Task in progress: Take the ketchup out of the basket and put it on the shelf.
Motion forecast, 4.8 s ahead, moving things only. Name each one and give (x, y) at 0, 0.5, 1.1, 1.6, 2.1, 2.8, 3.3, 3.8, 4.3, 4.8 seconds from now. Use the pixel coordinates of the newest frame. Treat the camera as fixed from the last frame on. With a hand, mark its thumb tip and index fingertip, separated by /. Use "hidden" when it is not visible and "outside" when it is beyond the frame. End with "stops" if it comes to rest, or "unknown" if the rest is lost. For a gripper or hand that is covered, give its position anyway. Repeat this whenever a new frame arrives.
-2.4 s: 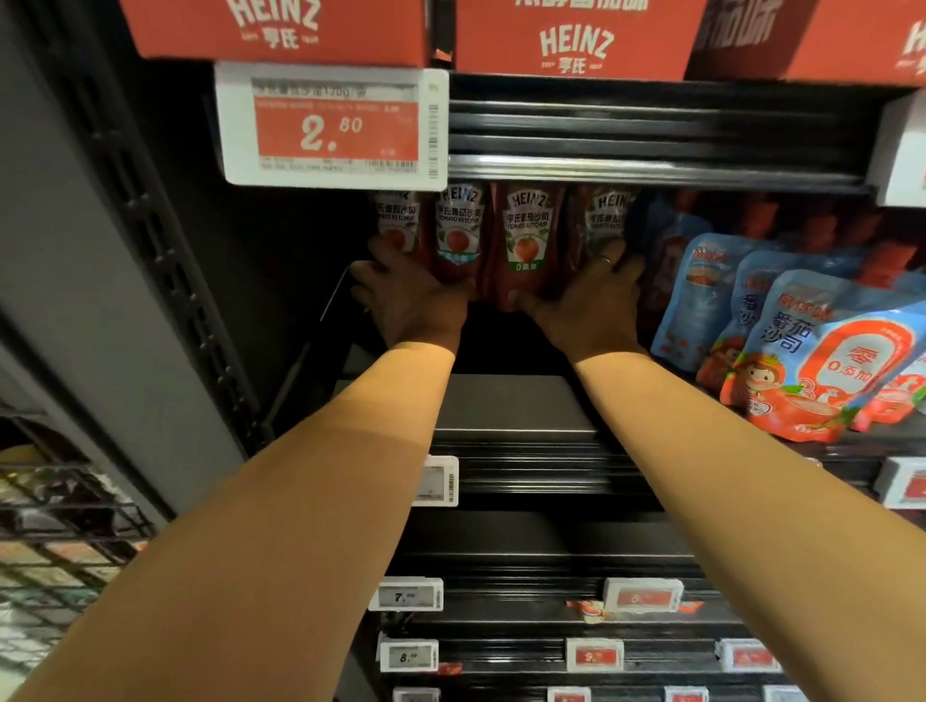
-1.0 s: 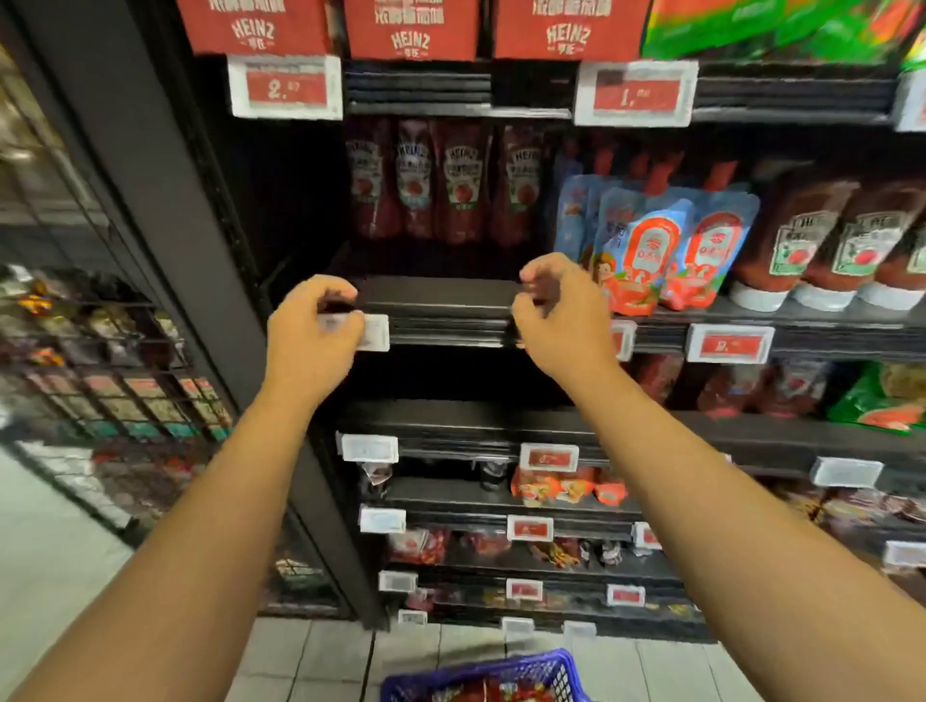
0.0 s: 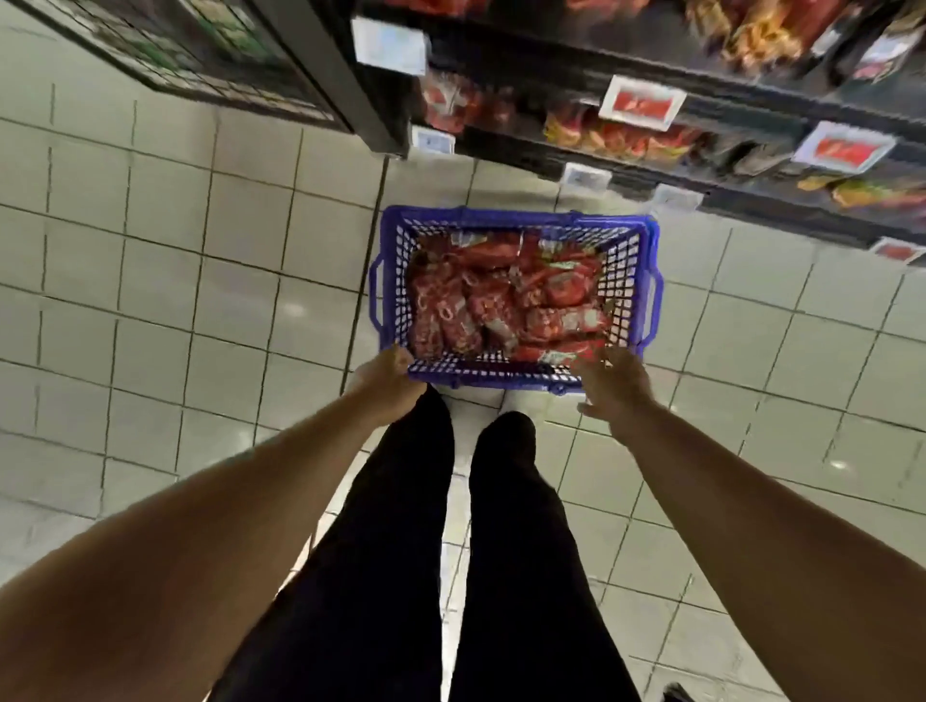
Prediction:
red Heinz ketchup pouch: (457, 318) (446, 300) (449, 299) (462, 316) (393, 160) hidden hidden hidden hidden hidden
red Heinz ketchup pouch: (564, 321) (582, 314) (563, 323) (593, 294) hidden hidden hidden hidden hidden hidden
left hand: (431, 379)/(422, 368) (486, 316)/(460, 324) (474, 311)/(449, 305) (457, 309)/(470, 297) unknown
right hand: (570, 366)/(575, 366) (542, 295)/(545, 306) (540, 321)/(535, 323) (608, 280)/(557, 282) unknown

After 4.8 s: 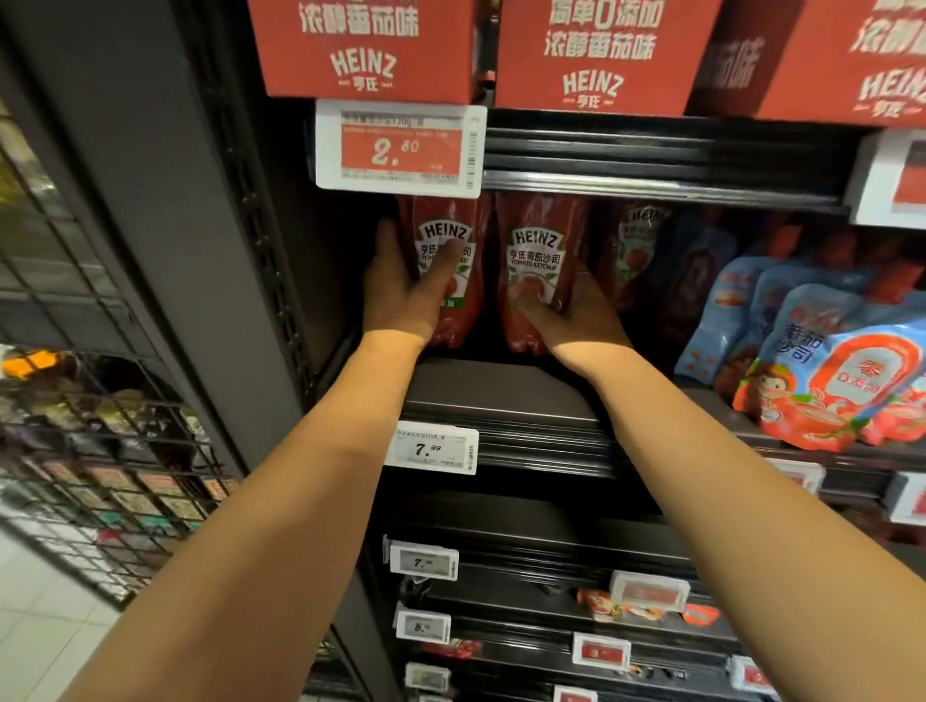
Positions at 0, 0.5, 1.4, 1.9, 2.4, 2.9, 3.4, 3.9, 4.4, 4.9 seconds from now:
red Heinz ketchup pouch: (444, 263) (445, 263) (445, 263) (446, 253) (442, 245) (441, 245) (438, 240) (439, 250) stops
red Heinz ketchup pouch: (537, 271) (549, 313) (582, 363) (565, 271) (510, 250) (500, 249) stops
left hand: (460, 241)/(418, 222) (539, 385)/(518, 311) (522, 414)/(571, 356) (484, 323)/(406, 245) (459, 295)/(410, 254) (462, 297)/(415, 275) (461, 296)/(410, 265) (430, 355)/(440, 344) outside outside
right hand: (510, 288)/(530, 268) (537, 309)/(537, 335) (563, 373)/(562, 355) (534, 322)/(565, 299) (492, 301)/(537, 275) (509, 310)/(530, 284) (528, 309)/(539, 301) (665, 388)/(676, 370) outside outside

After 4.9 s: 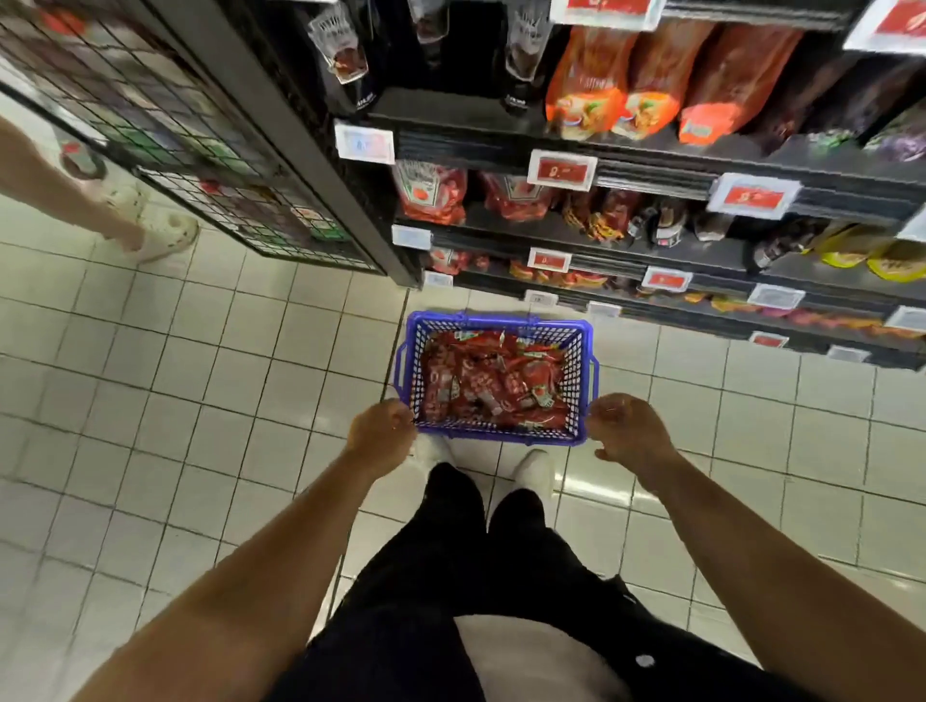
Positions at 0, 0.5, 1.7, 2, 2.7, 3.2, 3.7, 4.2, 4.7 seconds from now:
red Heinz ketchup pouch: (438, 384) (438, 384) (440, 372) (414, 352) (294, 230) outside hidden hidden hidden
red Heinz ketchup pouch: (541, 379) (541, 379) (527, 347) (529, 318) (529, 15) outside outside hidden hidden
left hand: (413, 425)/(413, 422) (440, 423)/(434, 413) (447, 380)/(444, 366) (448, 368)/(451, 349) (336, 208)/(364, 200) outside unknown
right hand: (584, 418)/(588, 418) (507, 419)/(512, 414) (505, 359)/(506, 346) (501, 288)/(499, 291) outside outside unknown

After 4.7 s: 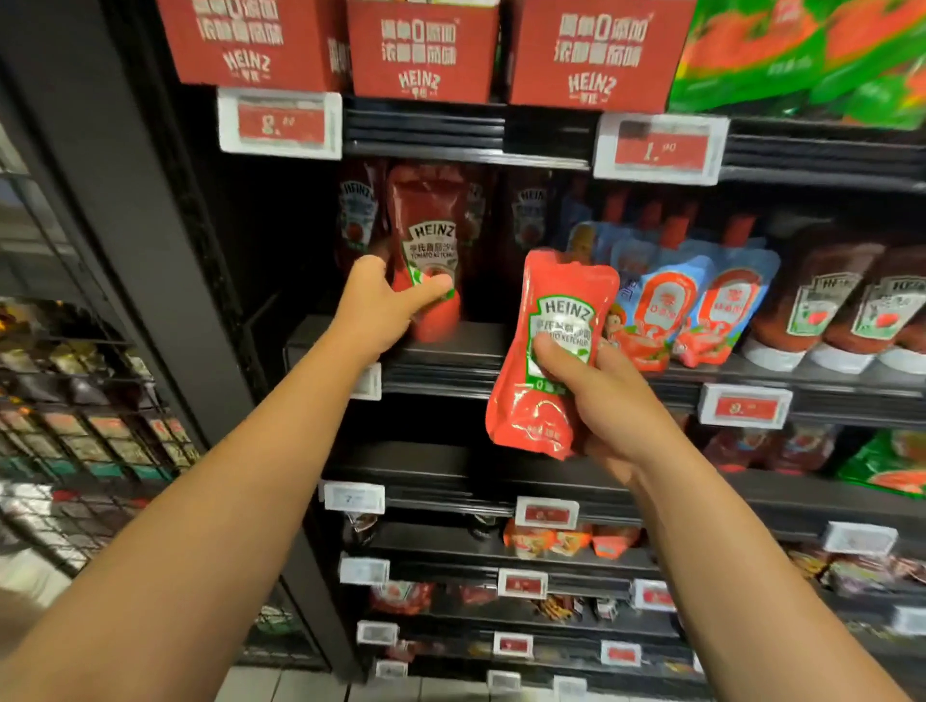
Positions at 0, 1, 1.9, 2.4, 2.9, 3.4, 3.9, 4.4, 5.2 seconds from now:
red Heinz ketchup pouch: (428, 253) (421, 251) (415, 234) (416, 232) (404, 234) (432, 231) (470, 221) stops
red Heinz ketchup pouch: (553, 352) (525, 287) (491, 242) (511, 239) (508, 233) (519, 231) (527, 221) (529, 211) (538, 214)
left hand: (448, 280)/(427, 269) (463, 330)/(415, 267) (430, 291)/(393, 256) (417, 288)/(376, 253) (418, 291)/(396, 312) (428, 290)/(426, 285) (469, 275)/(438, 247) (462, 270)/(433, 227) (462, 265)/(434, 226)
right hand: (534, 338)/(526, 336) (518, 259)/(517, 287) (474, 246)/(497, 234) (498, 231)/(549, 226) (487, 228)/(532, 232) (480, 229)/(554, 218) (489, 225)/(562, 212) (499, 230)/(559, 215) (475, 265)/(503, 244)

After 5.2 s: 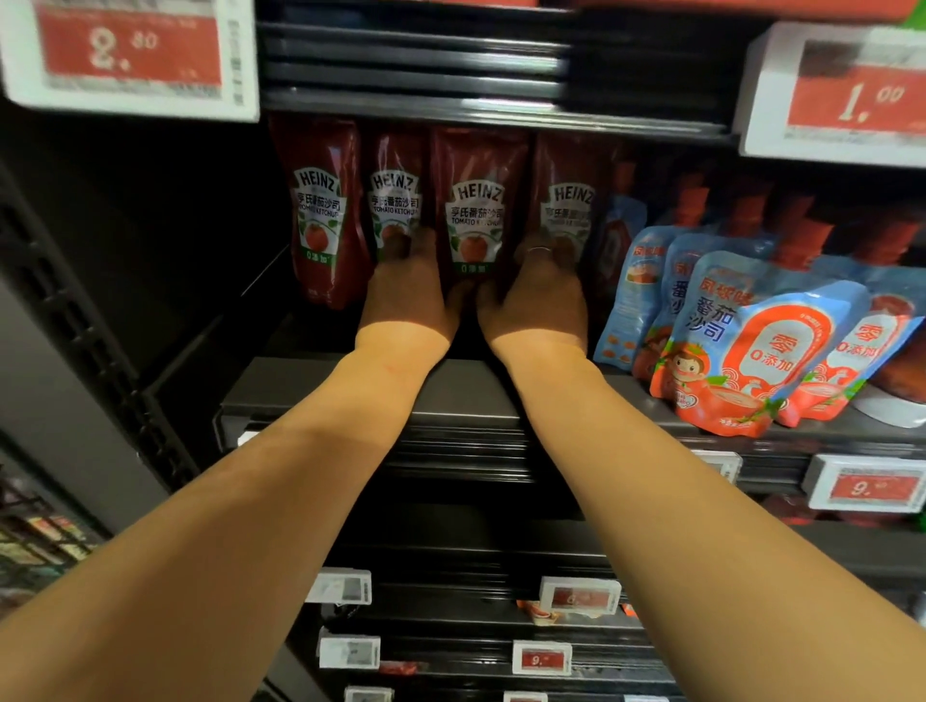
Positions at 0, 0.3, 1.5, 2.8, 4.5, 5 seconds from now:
left hand: (466, 280)/(427, 227) (463, 283)/(436, 260) (410, 291)/(298, 233) outside unknown
right hand: (483, 279)/(519, 250) (470, 283)/(563, 225) (461, 301)/(564, 234) outside outside outside

